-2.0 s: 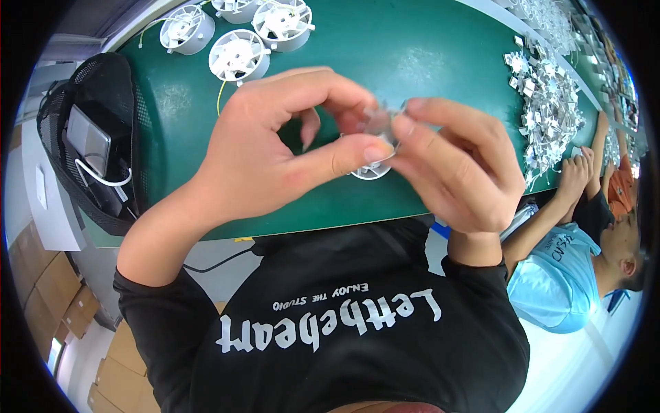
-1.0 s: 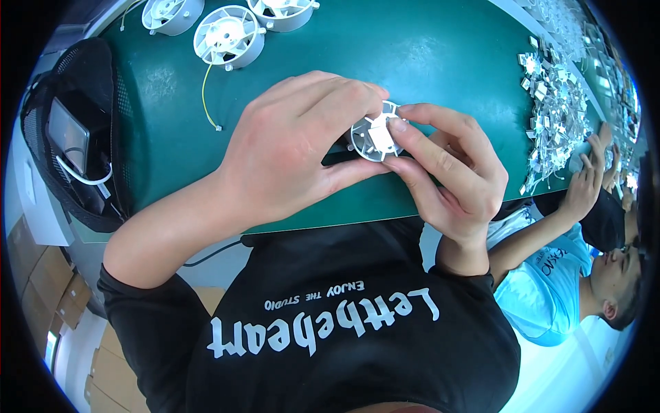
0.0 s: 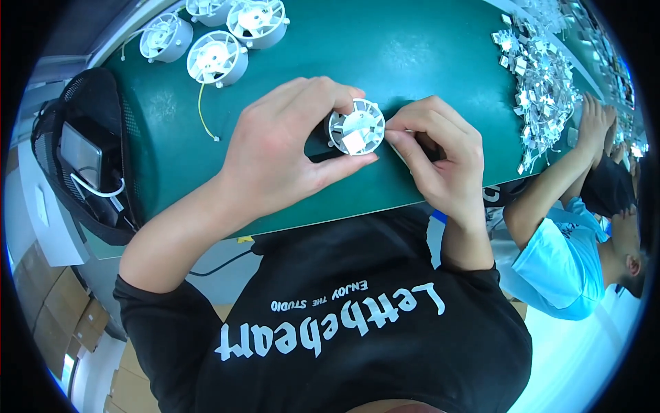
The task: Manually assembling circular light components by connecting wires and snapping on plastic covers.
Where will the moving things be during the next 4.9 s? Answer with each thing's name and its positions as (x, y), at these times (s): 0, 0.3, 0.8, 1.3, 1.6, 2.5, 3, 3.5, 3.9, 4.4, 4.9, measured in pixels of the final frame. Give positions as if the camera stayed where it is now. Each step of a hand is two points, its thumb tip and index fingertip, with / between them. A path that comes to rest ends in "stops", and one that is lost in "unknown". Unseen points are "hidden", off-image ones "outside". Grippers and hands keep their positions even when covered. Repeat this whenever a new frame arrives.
white round fan housing with wire: (355, 127) (335, 133) (332, 70) hidden hidden hidden hidden hidden hidden hidden hidden
white round fan housing with wire: (258, 21) (258, 21) (258, 21) (258, 21) (290, 43) (341, 124) (342, 132) (346, 127) stops
silver spoked light cover: (359, 128) (336, 135) (333, 81) hidden hidden hidden hidden hidden hidden hidden hidden
silver spoked light cover: hidden hidden hidden hidden hidden hidden hidden (490, 7) (343, 89) (355, 125) (395, 109)
left hand: (353, 156)/(343, 114) (347, 150)/(346, 103) (337, 98)/(326, 53) (292, 79)/(270, 17) (315, 105)/(301, 43) (329, 151)/(354, 97) (338, 152)/(363, 101) (345, 151)/(364, 92) (300, 87)/(354, 63) (352, 160)/(363, 105) (351, 144)/(371, 69)
right hand: (392, 137)/(391, 121) (358, 139)/(338, 94) (351, 90)/(328, 43) unknown

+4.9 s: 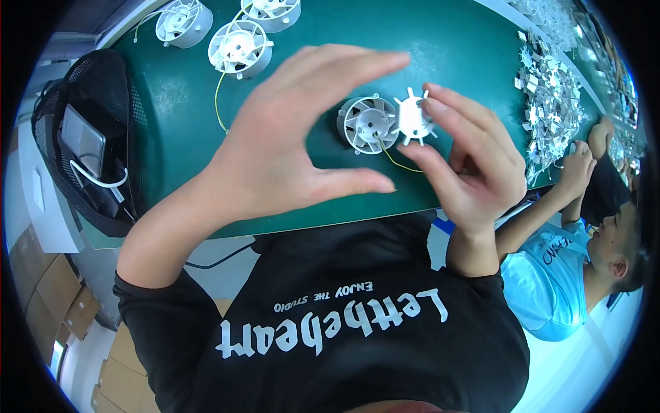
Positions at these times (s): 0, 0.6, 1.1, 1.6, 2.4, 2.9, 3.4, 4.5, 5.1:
white round fan housing with wire: (368, 124) (374, 141) (369, 138) (367, 142) (373, 101) hidden hidden hidden hidden
white round fan housing with wire: (240, 49) (240, 49) (240, 49) (240, 49) (240, 49) (248, 59) (267, 108) (354, 126) (342, 106)
silver spoked light cover: (415, 118) (385, 141) (372, 139) (370, 144) (376, 114) hidden hidden hidden hidden
left hand: (366, 147)/(398, 77) (369, 163)/(378, 122) (367, 166)/(369, 119) (362, 169)/(368, 124) (377, 144)/(375, 84) (278, 57)/(270, 13) (291, 100)/(315, 46) (316, 144)/(375, 102) (331, 130)/(365, 79)
right hand: (403, 150)/(421, 111) (383, 167)/(396, 129) (397, 159)/(396, 140) (403, 155)/(404, 119) (395, 121)/(384, 73) unknown

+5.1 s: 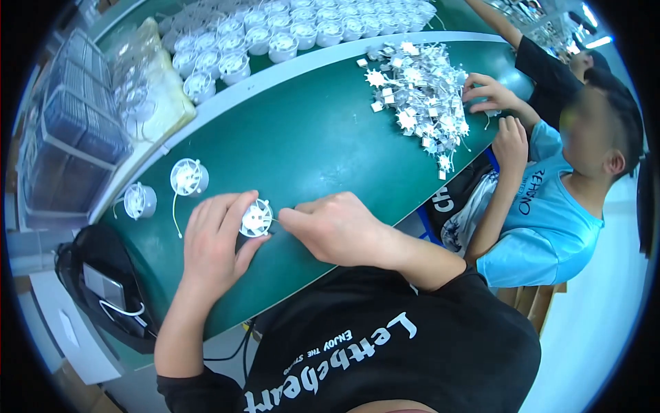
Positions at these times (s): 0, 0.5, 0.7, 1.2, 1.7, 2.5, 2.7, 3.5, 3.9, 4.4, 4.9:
white round fan housing with wire: (255, 217) (245, 206) (245, 205) (246, 205) (244, 210) hidden hidden (255, 218) (258, 218) stops
silver spoked light cover: hidden hidden hidden hidden (391, 76) (248, 222) (248, 218) (268, 207) stops
left hand: (260, 235)/(256, 192) (255, 225)/(268, 195) (255, 225)/(269, 194) (256, 225)/(270, 196) (253, 228)/(265, 194) (217, 215)/(241, 192) (230, 231)/(242, 199) (274, 231)/(247, 178) (272, 232)/(247, 203) stops
right hand: (298, 221)/(300, 218) (396, 83)/(394, 69) (389, 87)/(385, 73) (417, 86)/(417, 76) (395, 81)/(400, 66) (290, 207)/(285, 198) (294, 211)/(285, 194) (285, 220)/(271, 190) (286, 225)/(268, 204) (285, 224)/(262, 211) (292, 212)/(279, 203)

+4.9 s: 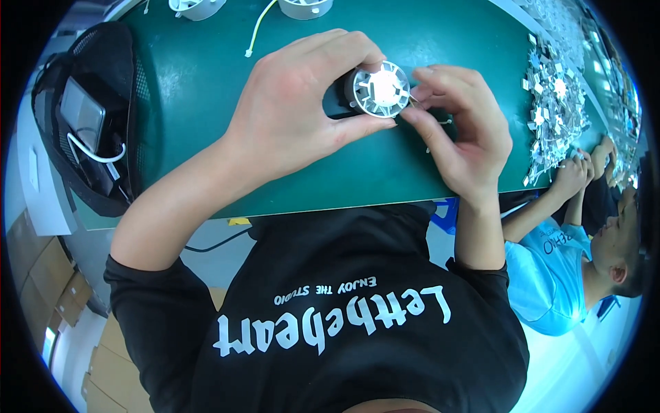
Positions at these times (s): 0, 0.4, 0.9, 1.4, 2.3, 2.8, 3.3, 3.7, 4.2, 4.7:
white round fan housing with wire: (377, 90) (389, 85) (341, 53) outside hidden hidden hidden hidden hidden hidden
white round fan housing with wire: (305, 7) (305, 7) (305, 7) (305, 7) (381, 45) (395, 69) (380, 101) (377, 103) (382, 104) (394, 106)
silver spoked light cover: (383, 88) (393, 85) (339, 45) outside hidden hidden hidden hidden hidden hidden
silver spoked light cover: hidden hidden hidden hidden hidden hidden hidden hidden (557, 88) (514, 54)
left hand: (370, 117)/(372, 70) (374, 112)/(381, 62) (330, 59)/(330, 21) (354, 27)/outside (336, 92)/(359, 44) (371, 106)/(416, 32) (355, 118)/(412, 82) (346, 125)/(413, 80) (350, 122)/(418, 78) (379, 146)/(418, 55)
right hand: (407, 109)/(405, 90) (423, 97)/(422, 61) (359, 74)/(360, 28) outside (371, 72)/(369, 4) (422, 128)/(433, 89) (437, 100)/(450, 107) (559, 93)/(563, 81) (567, 99)/(569, 87) (539, 53)/(535, 48)

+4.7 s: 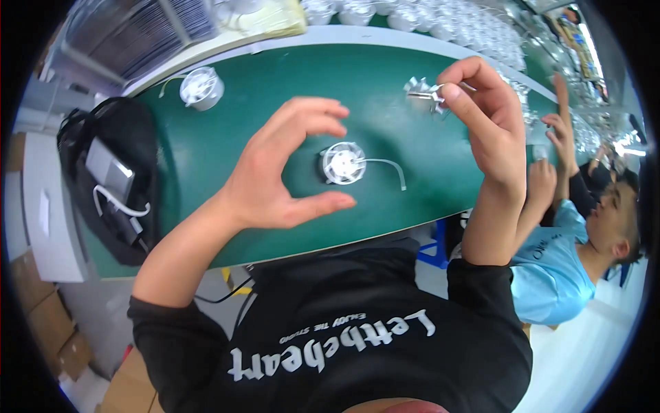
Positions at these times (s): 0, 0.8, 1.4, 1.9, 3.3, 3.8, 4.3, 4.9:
white round fan housing with wire: (341, 163) (342, 162) (342, 162) (344, 166) outside outside hidden hidden
white round fan housing with wire: (201, 88) (201, 88) (201, 88) (201, 88) (201, 89) (308, 119) (310, 129) (318, 143)
silver spoked light cover: (425, 95) (346, 165) (348, 162) (347, 163) outside hidden hidden hidden
left hand: (339, 194)/(350, 124) (341, 168)/(349, 127) (344, 187)/(346, 131) (345, 188)/(336, 155) (245, 113)/(218, 71) (313, 163)/(303, 133) (314, 149)/(315, 93) (321, 165)/(338, 122)
right hand: (444, 84)/(441, 82) (346, 183)/(347, 149) (351, 183)/(351, 153) (361, 189)/(352, 166) outside outside (291, 79)/(291, 61) (333, 182)/(350, 190)

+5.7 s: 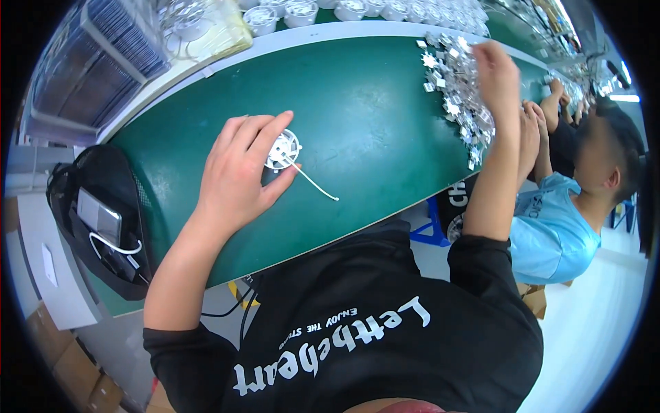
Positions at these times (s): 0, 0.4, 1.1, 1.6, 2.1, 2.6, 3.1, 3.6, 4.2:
white round fan housing with wire: (280, 149) (285, 144) (285, 144) (285, 144) (285, 144) (285, 144) (305, 170) (307, 165) (313, 167)
silver spoked light cover: hidden (390, 61) (277, 142) (310, 118) (357, 84) (342, 84) (316, 128) (304, 163) (302, 162)
left hand: (288, 165)/(291, 115) (305, 179)/(293, 105) (294, 158)/(292, 141) (288, 171)/(279, 105) (304, 160)/(304, 145) (271, 193)/(306, 130) (291, 197)/(297, 127) (302, 185)/(290, 140) (303, 184)/(289, 149)
right hand: (474, 56)/(475, 56) (461, 31)/(449, 27) (304, 156)/(285, 145) (329, 132)/(319, 101) (367, 102)/(359, 73) (354, 104)/(352, 71) (333, 141)/(320, 107) (322, 181)/(305, 155) (320, 180)/(304, 155)

